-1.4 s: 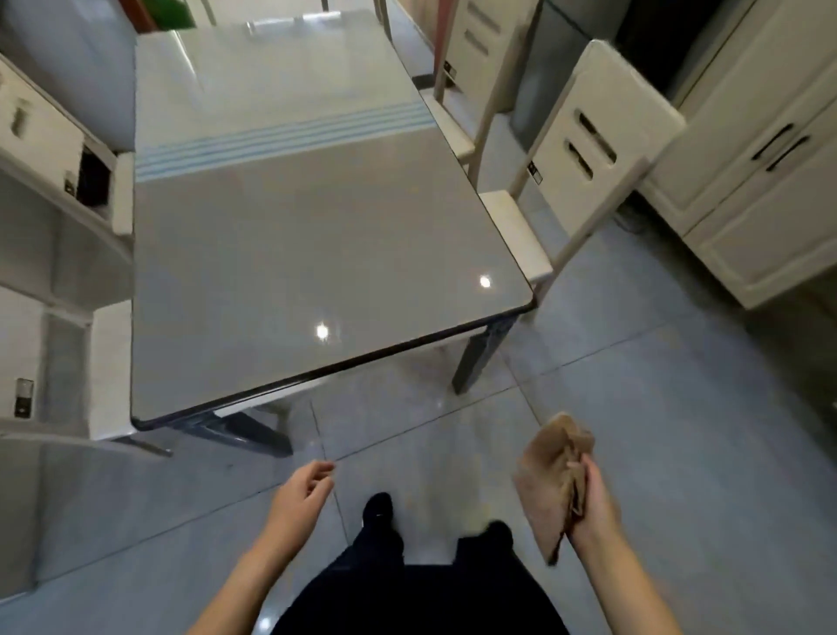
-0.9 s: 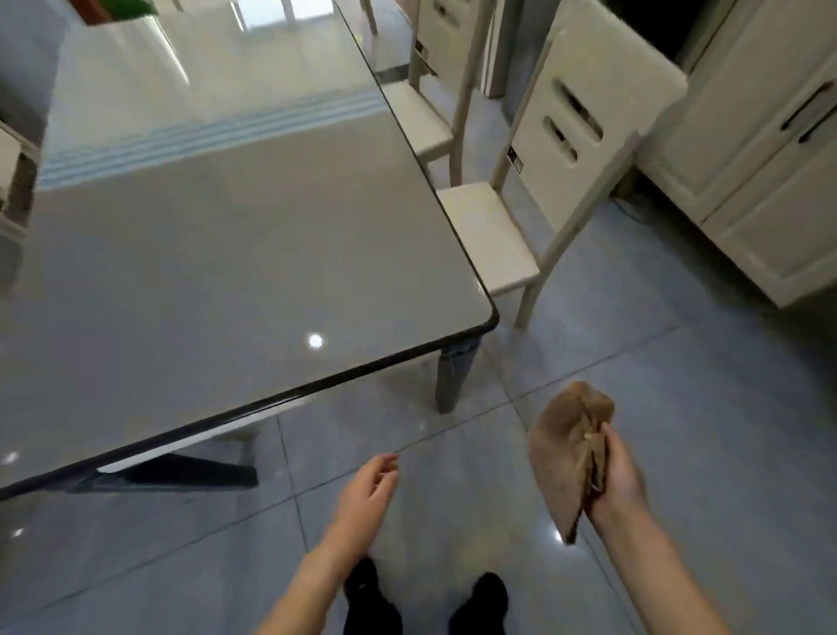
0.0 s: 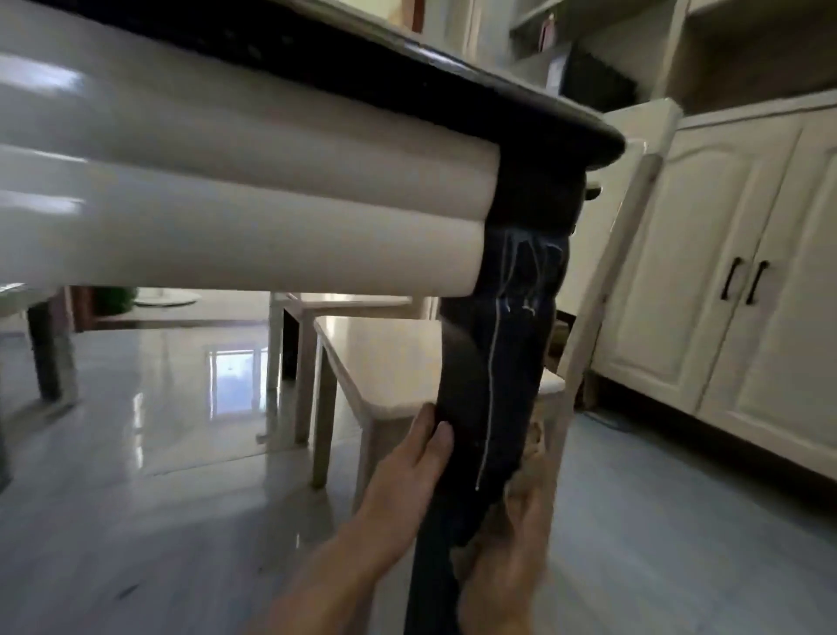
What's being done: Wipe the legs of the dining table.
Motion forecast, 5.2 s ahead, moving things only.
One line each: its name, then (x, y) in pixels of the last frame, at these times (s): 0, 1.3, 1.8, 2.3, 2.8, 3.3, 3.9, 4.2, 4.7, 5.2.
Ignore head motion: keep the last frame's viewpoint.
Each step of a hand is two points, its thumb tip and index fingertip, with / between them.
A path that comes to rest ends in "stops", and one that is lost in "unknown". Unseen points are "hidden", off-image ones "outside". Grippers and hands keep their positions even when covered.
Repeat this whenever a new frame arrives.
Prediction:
brown cleaning cloth: (507, 504) (514, 433) (540, 248) (551, 293) (524, 272) (548, 331) (543, 342) (518, 366) (541, 383) (504, 364)
left hand: (450, 420)/(432, 384) (453, 413)/(463, 400) (444, 411)/(426, 380) (459, 410)/(432, 383) (447, 413)/(431, 385) (447, 411)/(431, 383) (448, 415)/(434, 383) (460, 407)/(455, 387) (455, 416)/(460, 396) (457, 423)/(467, 396)
right hand: (521, 431)/(530, 402) (499, 420)/(533, 381) (514, 221)/(532, 216) (558, 218)/(547, 228) (487, 249)/(554, 220) (539, 278)/(556, 259) (534, 292)/(547, 272) (468, 389)/(550, 312) (547, 365)/(524, 349) (488, 353)/(571, 308)

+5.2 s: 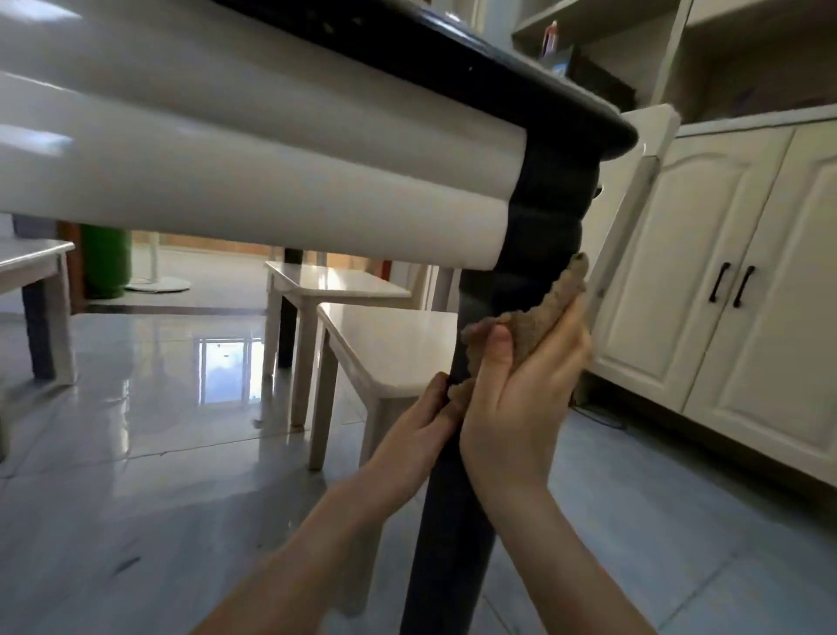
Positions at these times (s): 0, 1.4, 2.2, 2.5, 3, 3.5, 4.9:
brown cleaning cloth: (521, 334) outside (497, 458) (462, 593) outside hidden hidden
left hand: (471, 392)/(479, 370) (459, 387)/(452, 361) (468, 388)/(483, 396) (458, 410)/(469, 391) outside unknown
right hand: (508, 321)/(585, 284) outside (511, 442)/(539, 405) (475, 565)/(493, 537) outside unknown

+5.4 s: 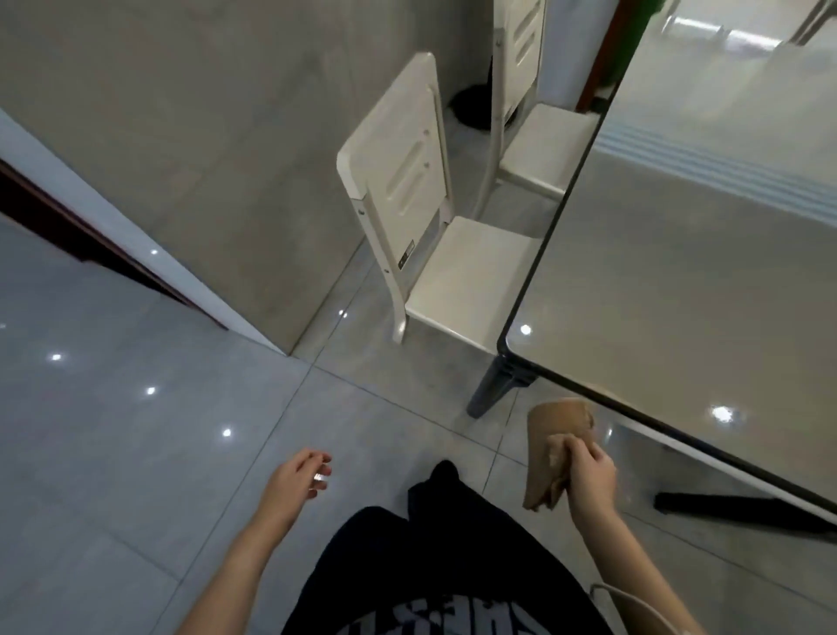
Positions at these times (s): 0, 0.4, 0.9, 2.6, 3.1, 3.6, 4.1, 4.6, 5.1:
brown cleaning cloth: (552, 445) (549, 399) (549, 446) hidden hidden (504, 402) (506, 383) stops
left hand: (318, 460)/(331, 466) (370, 343)/(371, 353) (432, 326)/(428, 334) (494, 356)/(509, 348) stops
right hand: (568, 438)/(556, 436) (566, 401)/(556, 398) (566, 465)/(562, 453) unknown

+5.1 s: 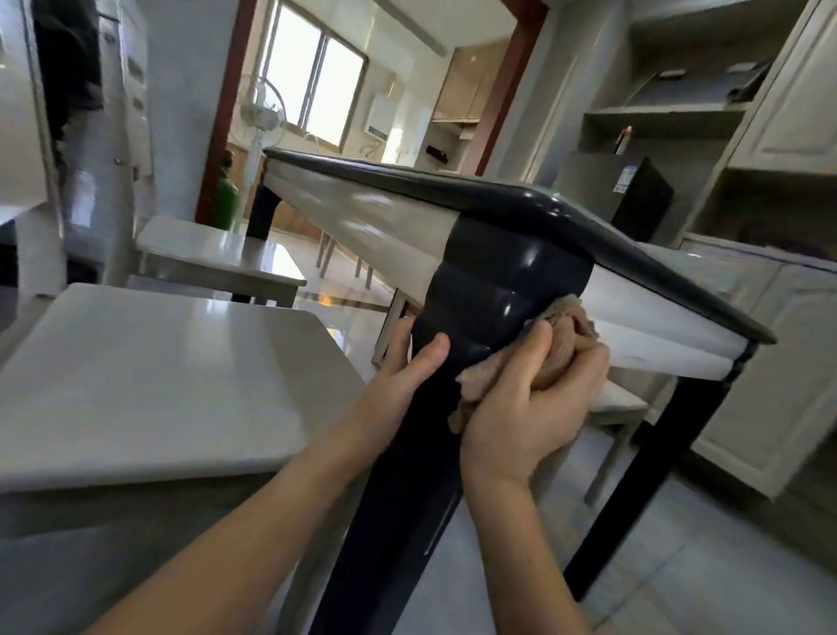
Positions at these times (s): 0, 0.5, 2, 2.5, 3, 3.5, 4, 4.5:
brown cleaning cloth: (521, 360) (479, 439) hidden hidden outside outside (427, 518) (481, 455)
left hand: (453, 337)/(451, 321) (442, 335)/(444, 323) (448, 338)/(448, 328) (449, 344)/(453, 321) (444, 342)/(442, 334) (444, 339)/(442, 331) (448, 340)/(449, 321) (446, 352)/(444, 332)
right hand: (547, 340)/(543, 358) (518, 423)/(506, 446) unknown

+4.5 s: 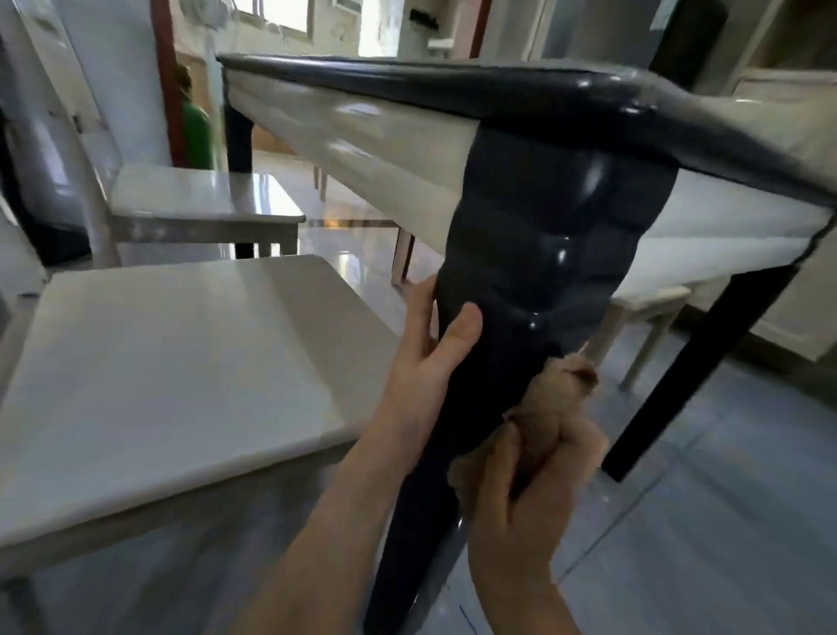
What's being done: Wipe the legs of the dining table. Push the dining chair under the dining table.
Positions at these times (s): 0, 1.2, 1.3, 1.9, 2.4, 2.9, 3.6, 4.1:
brown cleaning cloth: (534, 419) hidden hidden (641, 55) (637, 62) (627, 59) stops
white dining chair: (150, 386) (150, 386) (150, 386) (150, 386) (150, 386) (150, 386) (150, 386) (89, 390)

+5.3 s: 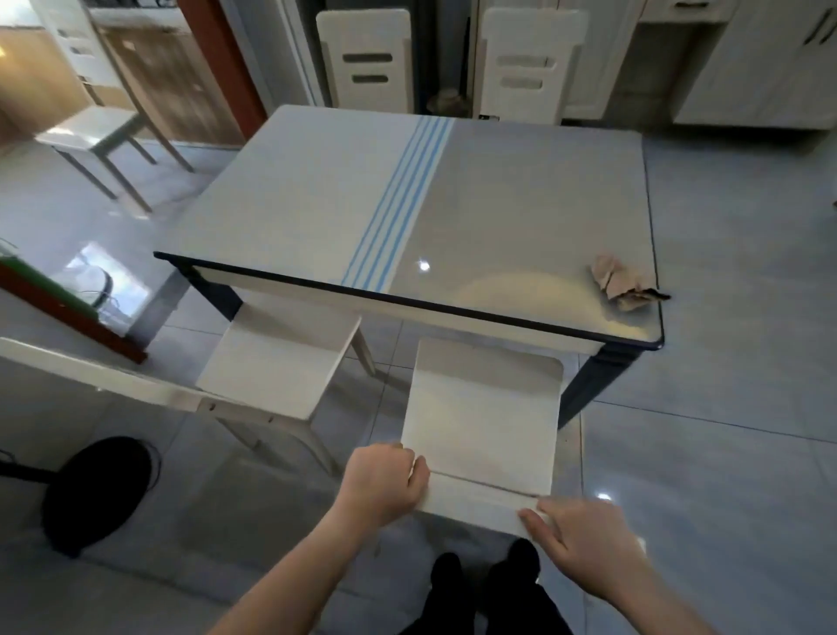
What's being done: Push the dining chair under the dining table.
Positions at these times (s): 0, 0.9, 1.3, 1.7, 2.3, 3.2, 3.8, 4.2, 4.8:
white dining chair: (477, 465) (488, 443) (487, 439) (484, 415) (482, 386) (479, 375) (478, 350) stops
left hand: (420, 456)/(399, 471) (467, 452)/(438, 455) (459, 471)/(426, 450) (452, 439)/(429, 402) (449, 364)/(429, 341) (454, 334)/(441, 315) (367, 523)/(376, 524) outside outside
right hand: (532, 511)/(547, 523) (571, 495)/(572, 456) (550, 484)/(575, 461) (530, 448)/(571, 441) (526, 374)/(558, 366) (527, 349)/(547, 336) (475, 409)/(475, 423) (365, 449)/(366, 463) (263, 434)/(253, 447)

